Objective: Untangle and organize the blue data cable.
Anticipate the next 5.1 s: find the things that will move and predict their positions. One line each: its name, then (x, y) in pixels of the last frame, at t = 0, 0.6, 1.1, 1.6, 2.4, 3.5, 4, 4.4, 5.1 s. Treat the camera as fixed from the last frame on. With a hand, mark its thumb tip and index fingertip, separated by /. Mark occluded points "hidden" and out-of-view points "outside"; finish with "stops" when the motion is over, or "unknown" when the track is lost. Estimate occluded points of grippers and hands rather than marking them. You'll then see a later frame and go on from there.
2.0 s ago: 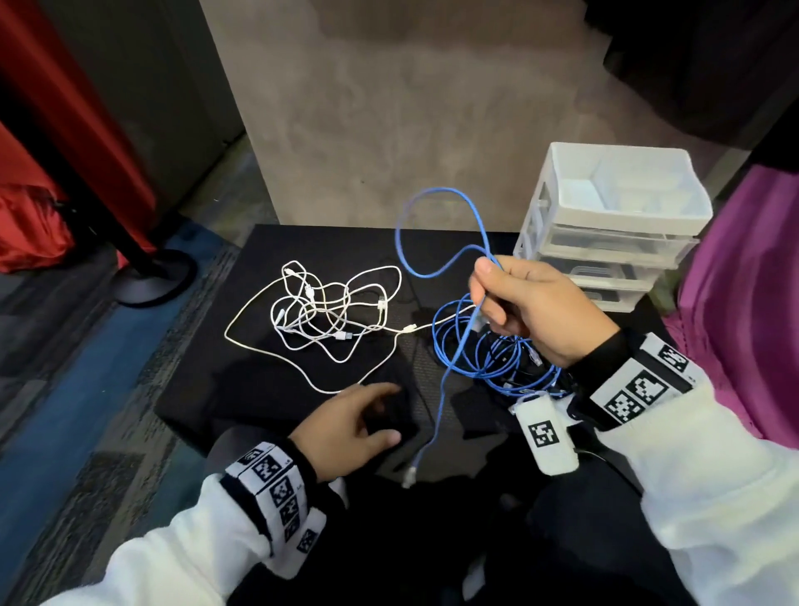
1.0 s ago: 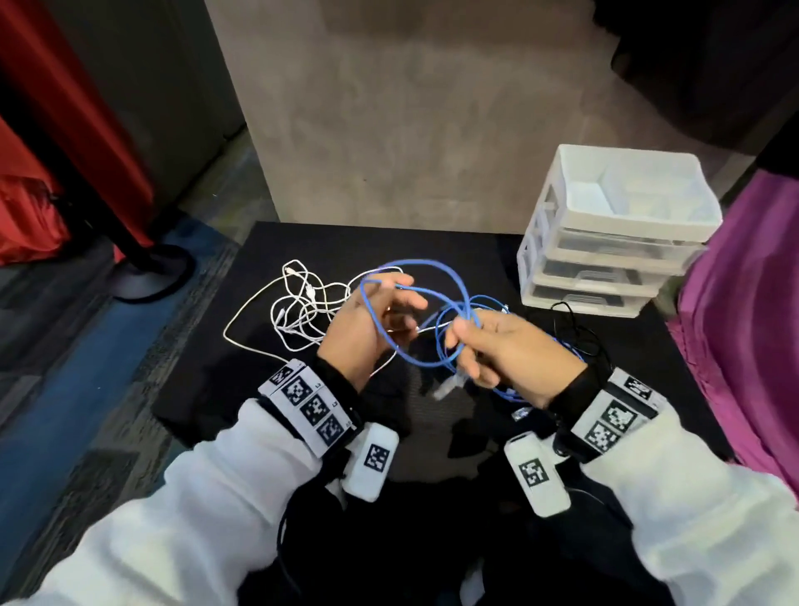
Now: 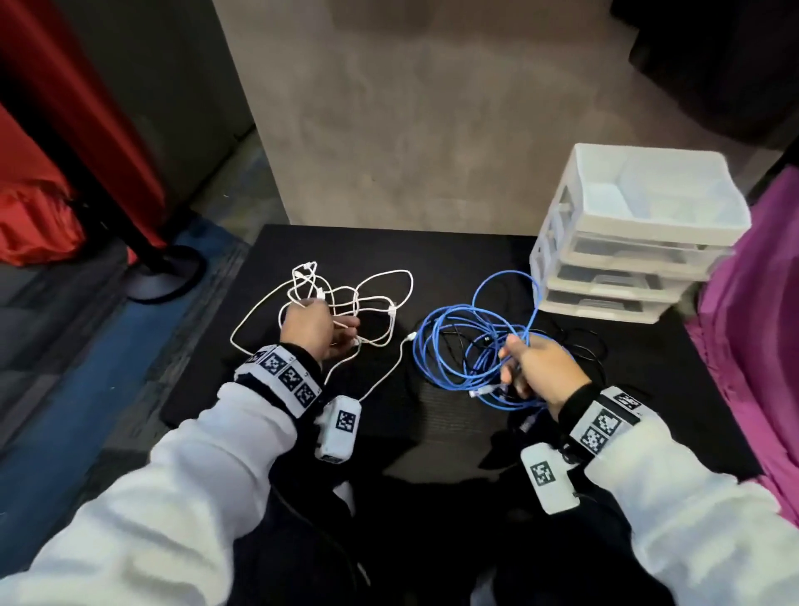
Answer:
short blue network cable: (487, 325) (501, 265) (518, 223) (466, 267) (502, 283) stops
blue network cable: (462, 351) (462, 351) (462, 351) (462, 351) (493, 360) (490, 362) (491, 378) (465, 366) (477, 357)
tangled white cables: (335, 315) (329, 313) (342, 271) (334, 261) (348, 277) stops
left hand: (320, 307)/(328, 305) (364, 406)/(340, 320) (319, 302)/(307, 275) (301, 282)/(285, 258) (445, 345)/(437, 341) (521, 398)/(507, 410) (421, 377)/(415, 398) (497, 402)/(468, 410) (315, 271)/(322, 282)
right hand: (510, 335)/(501, 356) (555, 276)/(547, 304) (570, 237)/(560, 268) (491, 281)/(495, 288) (563, 373)/(563, 372) (524, 403)/(524, 398) (536, 402)/(533, 411) (497, 397)/(503, 408) (555, 360)/(566, 375)

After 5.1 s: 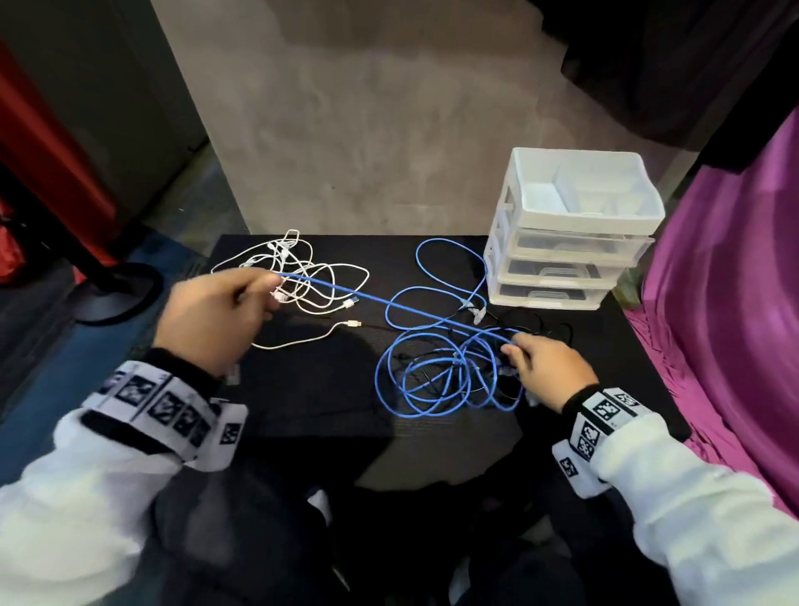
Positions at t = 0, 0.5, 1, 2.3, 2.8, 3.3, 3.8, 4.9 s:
blue network cable: (422, 344) (433, 343) (431, 367) (449, 361) (406, 333) (436, 374) (434, 377) (327, 378)
left hand: (268, 275)/(277, 285) (290, 336)/(272, 318) (448, 313)/(412, 331) (448, 338)/(439, 344) (369, 250)/(374, 261) (438, 386)/(410, 397) (407, 362)/(401, 368) (143, 382)/(117, 427)
right hand: (506, 348)/(517, 361) (507, 287)/(504, 308) (443, 354)/(455, 370) (454, 344)/(470, 354) (450, 317)/(463, 324) (464, 329)/(468, 334) (487, 331)/(493, 339) (488, 348)/(493, 343)

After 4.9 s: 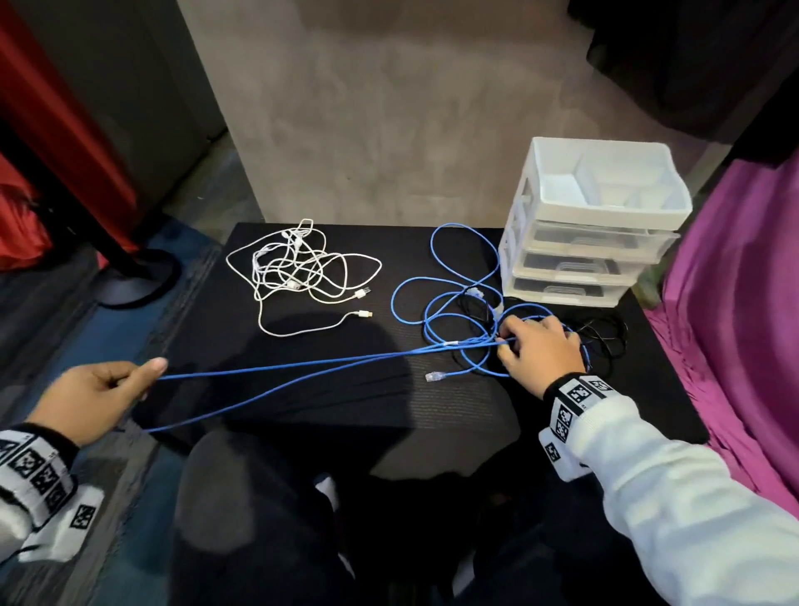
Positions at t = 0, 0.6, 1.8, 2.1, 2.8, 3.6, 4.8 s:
blue network cable: (337, 367) (426, 363) (332, 293) (241, 272) (360, 358) (436, 176) (417, 273)
long blue network cable: (481, 332) (481, 332) (481, 332) (481, 332) (481, 332) (481, 332) (534, 310)
left hand: (159, 364)/(133, 407) (451, 356)/(431, 296) (259, 227)/(263, 251) (143, 248)/(155, 265) (314, 319)/(329, 325) (442, 214)/(435, 219) (442, 348)/(438, 349)
right hand: (500, 343)/(505, 337) (495, 363)/(473, 341) (521, 334)/(528, 333) (518, 324)/(515, 322) (491, 309)/(490, 324) (503, 354)/(496, 357) (503, 349)/(501, 362)

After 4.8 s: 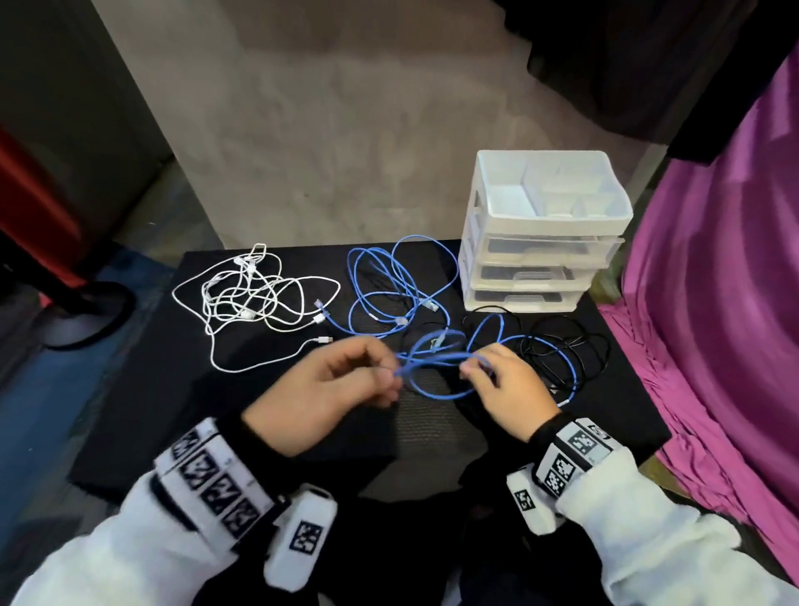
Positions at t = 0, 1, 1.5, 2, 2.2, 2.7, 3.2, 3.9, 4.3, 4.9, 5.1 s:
long blue network cable: (456, 362) (387, 328) (406, 401) (404, 436) (421, 443) (372, 433) (429, 421) (341, 421) (443, 395) (303, 324) (294, 318)
black data cable: (543, 350) (543, 350) (543, 350) (543, 350) (543, 350) (486, 346) (474, 356) (455, 369) (456, 342) (440, 364) (440, 364)
black data cable: (572, 350) (572, 350) (572, 350) (572, 350) (572, 350) (551, 308) hidden hidden hidden (518, 372) (518, 372)
left hand: (390, 384)/(390, 382) (201, 353)/(214, 360) (374, 394)/(383, 410) (363, 417)/(372, 379) (406, 435)/(408, 437) (261, 394)/(284, 432) (410, 356)/(442, 398) (247, 322)/(279, 338) (433, 350)/(426, 381) (226, 242)/(247, 281) (217, 232)/(244, 274)
right hand: (464, 368)/(464, 380) (480, 348)/(504, 369) (416, 401)/(445, 416) (402, 432)/(428, 445) (403, 437)/(430, 450) (481, 360)/(489, 371) (431, 353)/(440, 375) (477, 342)/(471, 351) (452, 362)/(455, 377) (454, 384)/(466, 387) (369, 479)/(391, 497)

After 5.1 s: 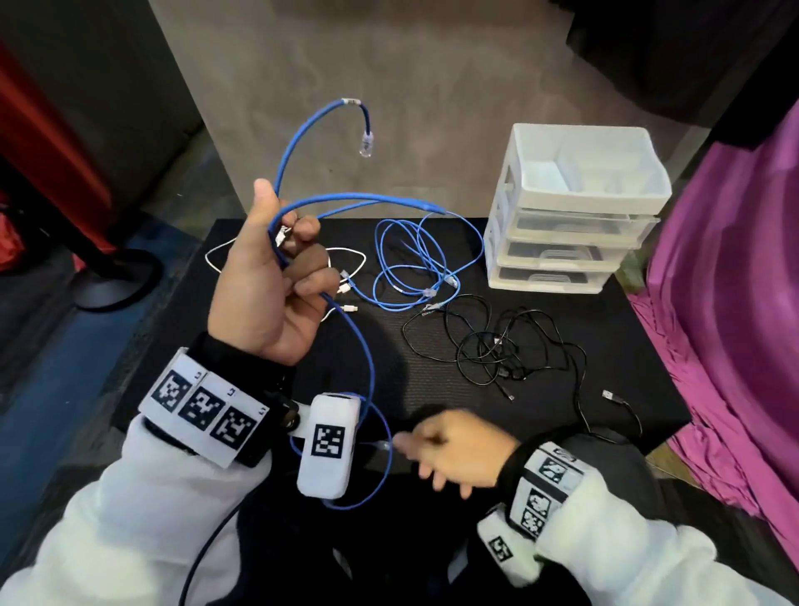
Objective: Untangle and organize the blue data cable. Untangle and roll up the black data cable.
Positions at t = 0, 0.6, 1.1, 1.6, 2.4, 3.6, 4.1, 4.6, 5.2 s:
long blue network cable: (337, 269) (337, 336) (427, 151) (424, 266) stops
black data cable: (474, 340) (474, 340) (474, 340) (474, 340) (479, 334) (407, 314) (375, 329) (317, 330) (431, 351)
black data cable: (549, 356) (549, 356) (549, 356) (549, 356) (549, 356) (528, 295) (519, 294) stops
left hand: (266, 183)/(292, 224) (270, 247)/(283, 276) (416, 156)/(407, 172) (410, 261)/(413, 261) (444, 372)/(449, 354) (262, 214)/(284, 234) unknown
right hand: (392, 437)/(411, 456) (397, 354)/(398, 360) (456, 205)/(456, 213) (488, 306)/(491, 312) (490, 380)/(490, 376) (542, 303)/(546, 314) (388, 394)/(393, 394) (479, 341)/(493, 359) (454, 361)/(479, 369)

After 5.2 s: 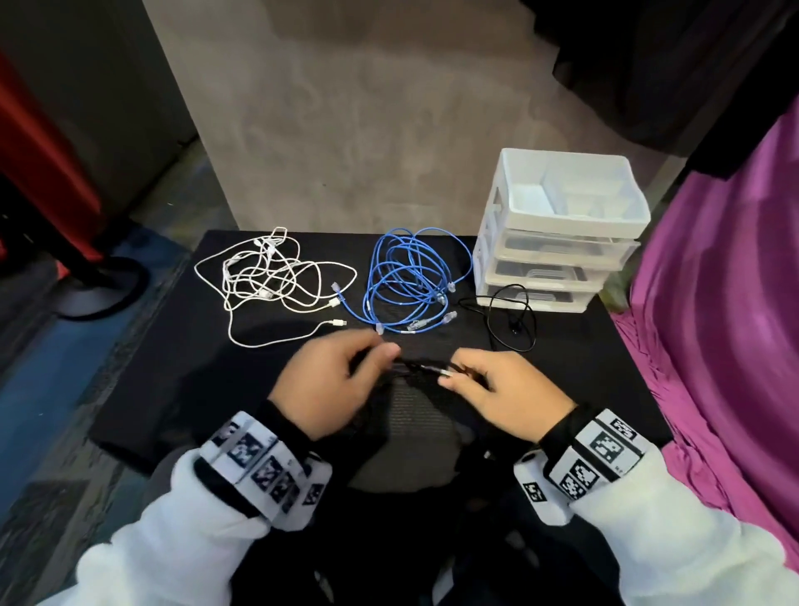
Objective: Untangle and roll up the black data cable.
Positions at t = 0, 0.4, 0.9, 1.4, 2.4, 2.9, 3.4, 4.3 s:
black data cable: (418, 370) (268, 278) (241, 336) (238, 367) stops
black data cable: (508, 316) (508, 316) (504, 325) (468, 369) (432, 303) (485, 392) (469, 353) (367, 411)
left hand: (393, 348)/(382, 363) (244, 243)/(237, 265) (250, 313)/(249, 308) (419, 350)/(420, 300) (307, 348)/(327, 365) (350, 382)/(366, 387) (417, 376)/(420, 398) (336, 338)/(349, 357)
right hand: (441, 379)/(466, 387) (495, 337)/(499, 341) (511, 365)/(517, 359) (485, 345)/(465, 356) (532, 306)/(525, 332) (506, 362)/(504, 370) (522, 330)/(508, 323) (385, 462)/(391, 488)

